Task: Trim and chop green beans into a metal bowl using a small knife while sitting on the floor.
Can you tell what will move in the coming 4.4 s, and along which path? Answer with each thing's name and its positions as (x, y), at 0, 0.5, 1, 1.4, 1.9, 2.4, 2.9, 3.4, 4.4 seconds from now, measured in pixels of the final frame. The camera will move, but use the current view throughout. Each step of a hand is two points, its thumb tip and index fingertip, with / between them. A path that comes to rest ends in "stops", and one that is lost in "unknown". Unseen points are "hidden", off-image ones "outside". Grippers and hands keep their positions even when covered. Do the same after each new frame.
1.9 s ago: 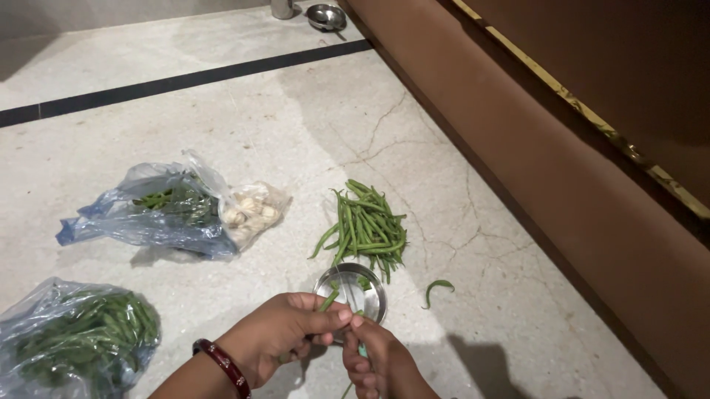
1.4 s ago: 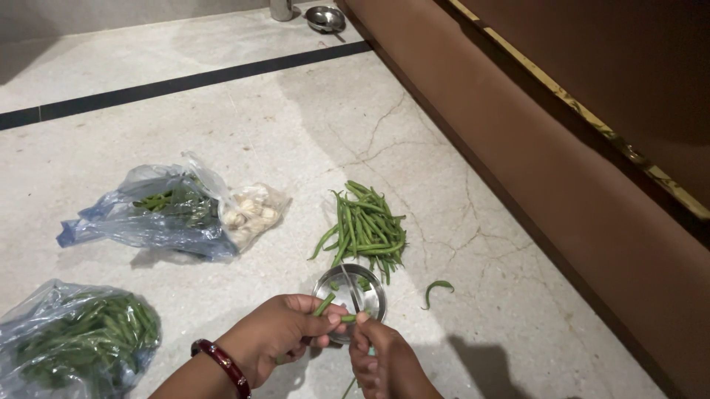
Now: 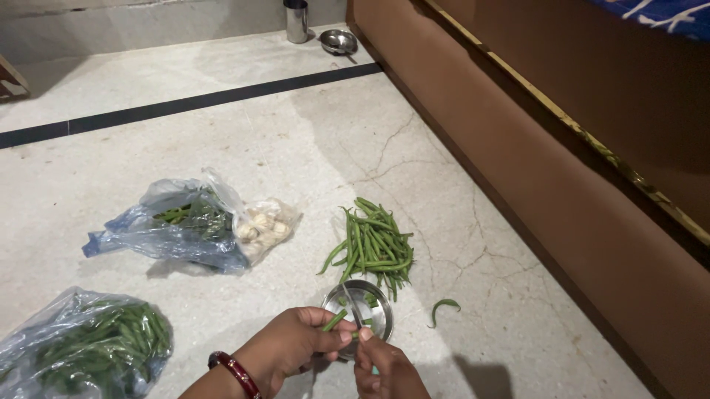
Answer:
small knife with mint-green handle: (361, 323) (367, 321) (363, 324) (362, 326) (388, 323) (368, 319) (366, 326) (358, 321) (387, 316)
green bean: (336, 321) (335, 318) (340, 321) (339, 322) (340, 308) (358, 326) (342, 340) (338, 344) (350, 325)
left hand: (347, 341)/(353, 334) (344, 336)/(350, 331) (351, 339)/(356, 334) (350, 340)/(356, 335) (339, 316)/(348, 325) (350, 329)/(358, 328) (348, 340)/(356, 337) (350, 336)/(351, 334) (340, 331)/(343, 322)
right hand: (368, 330)/(369, 365) (370, 327)/(372, 362) (368, 333)/(363, 361) (367, 334)/(366, 364) (396, 316)/(381, 345) (367, 330)/(366, 345) (367, 332)/(362, 355) (365, 337)/(362, 357) (370, 331)/(371, 339)

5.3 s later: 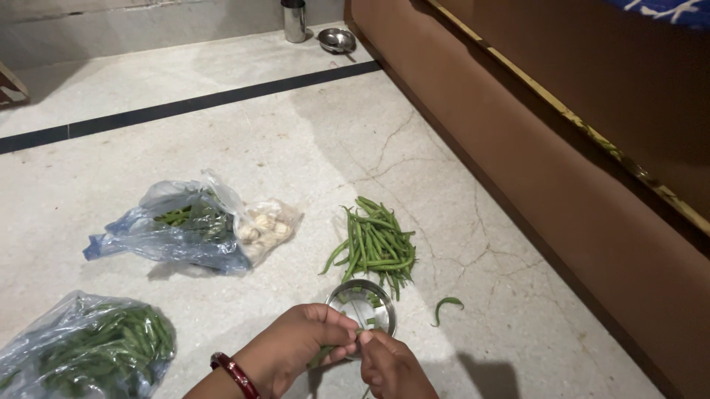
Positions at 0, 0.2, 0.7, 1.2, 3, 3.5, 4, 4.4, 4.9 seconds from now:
small knife with mint-green handle: (363, 327) (362, 323) (365, 323) (367, 322) hidden hidden (522, 303) (382, 328) (367, 336)
green bean: (331, 349) (329, 349) (335, 350) (354, 336) (356, 318) (355, 328) (362, 321) (355, 313) (358, 318)
left hand: (348, 336)/(353, 332) (348, 334)/(353, 329) (354, 339)/(350, 343) (352, 337)/(350, 341) (347, 322)/(353, 319) (351, 331)/(356, 327) (356, 324)/(361, 323) (346, 319)/(352, 314) (353, 327)/(356, 325)

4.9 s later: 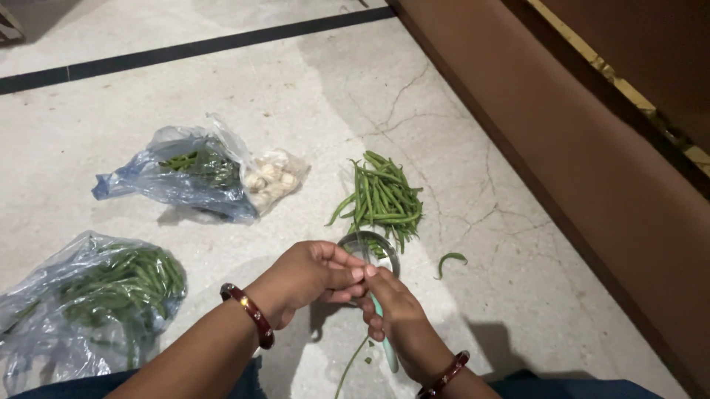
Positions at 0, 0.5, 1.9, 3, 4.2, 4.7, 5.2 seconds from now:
small knife with mint-green handle: (371, 279) (375, 273) (368, 272) (369, 261) (369, 263) (371, 273) (358, 270)

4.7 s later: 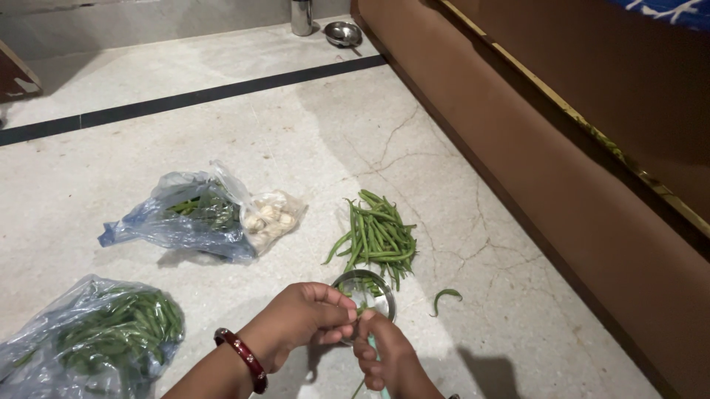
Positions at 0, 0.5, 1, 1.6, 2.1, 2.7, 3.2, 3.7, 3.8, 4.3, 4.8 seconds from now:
small knife with mint-green handle: (366, 315) (353, 312) (353, 313) (359, 313) (400, 246) (443, 279) (436, 313) (410, 306) (411, 309) (401, 324) (406, 331)
pair of green beans: hidden hidden hidden hidden hidden (400, 286) (390, 299) (366, 312) (367, 314) (364, 322) (360, 321)
left hand: (347, 315)/(351, 312) (346, 319)/(345, 314) (349, 314)/(343, 309) (340, 313)/(339, 299) (345, 299)/(345, 285) (378, 290)/(384, 274) (388, 303)/(386, 291) (368, 315)/(367, 300) (369, 318)/(367, 303) (366, 326)/(361, 312) (360, 316)/(362, 309)
right hand: (369, 311)/(364, 336) (362, 318)/(359, 346) (358, 321)/(351, 333) (369, 304)/(363, 341) (393, 264)/(399, 254) (410, 307)/(417, 298) (402, 322)/(409, 324) (410, 308)/(408, 323) (408, 310)/(410, 327) (405, 328)/(410, 360) (409, 331)/(412, 367)

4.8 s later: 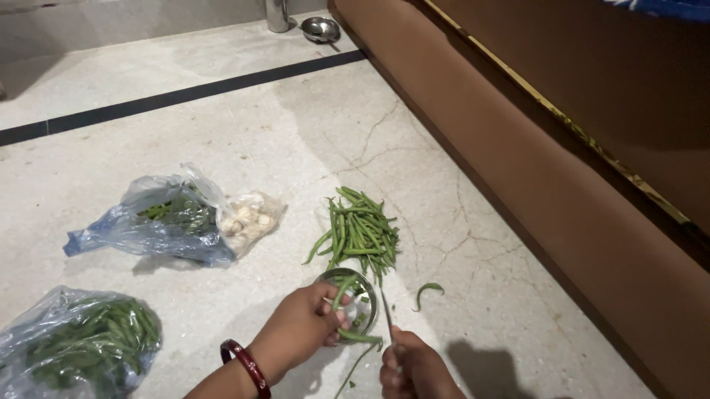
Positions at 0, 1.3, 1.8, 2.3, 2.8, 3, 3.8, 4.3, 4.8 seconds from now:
small knife with mint-green handle: (390, 329) (393, 334) (361, 316) (351, 313) (346, 305) (342, 306) (343, 257) stops
pair of green beans: (344, 321) (340, 337) (329, 328) (324, 340) (317, 340) (315, 339) (324, 333) stops
left hand: (344, 316)/(346, 309) (345, 317)/(348, 324) (339, 307)/(341, 310) (331, 320)/(333, 318) (336, 314)/(337, 320) (337, 313)/(337, 319) (331, 306)/(333, 308) (322, 306)/(329, 302) (323, 309)/(329, 307)
right hand: (393, 329)/(397, 364) (400, 329)/(395, 354) (360, 316)/(357, 330) (351, 310)/(352, 334) (343, 313)/(344, 333) (344, 315)/(339, 333) (354, 261)/(351, 253) (351, 267)/(348, 258) (357, 267)/(346, 258)

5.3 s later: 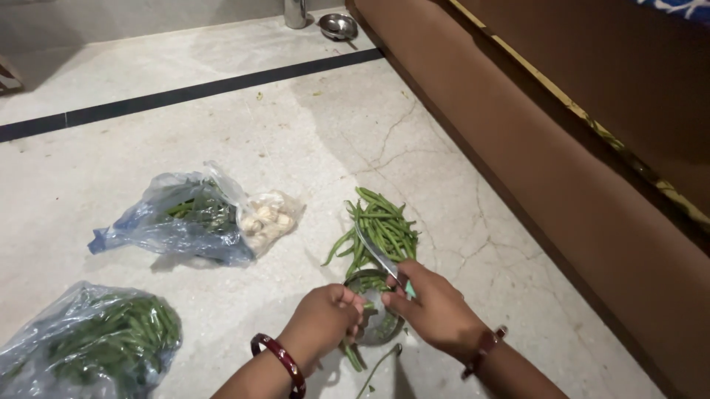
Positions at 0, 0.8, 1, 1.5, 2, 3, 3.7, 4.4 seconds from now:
small knife with mint-green handle: (394, 272) (384, 297) (380, 300) (378, 309) (383, 305) (388, 305) (389, 304) (380, 306)
pair of green beans: (353, 341) (359, 334) (356, 331) (358, 330) (356, 331) (357, 331) (367, 330) (360, 333)
left hand: (359, 312)/(362, 309) (374, 310)/(377, 310) (374, 311)/(375, 312) (365, 319)/(368, 322) (370, 315)/(372, 317) stops
right hand: (385, 305)/(391, 293) (384, 312)/(380, 323) (383, 314)/(378, 329) (382, 315)/(384, 345) (380, 315)/(383, 343) (388, 309)/(386, 335) (387, 311)/(386, 332) (384, 317)/(386, 339)

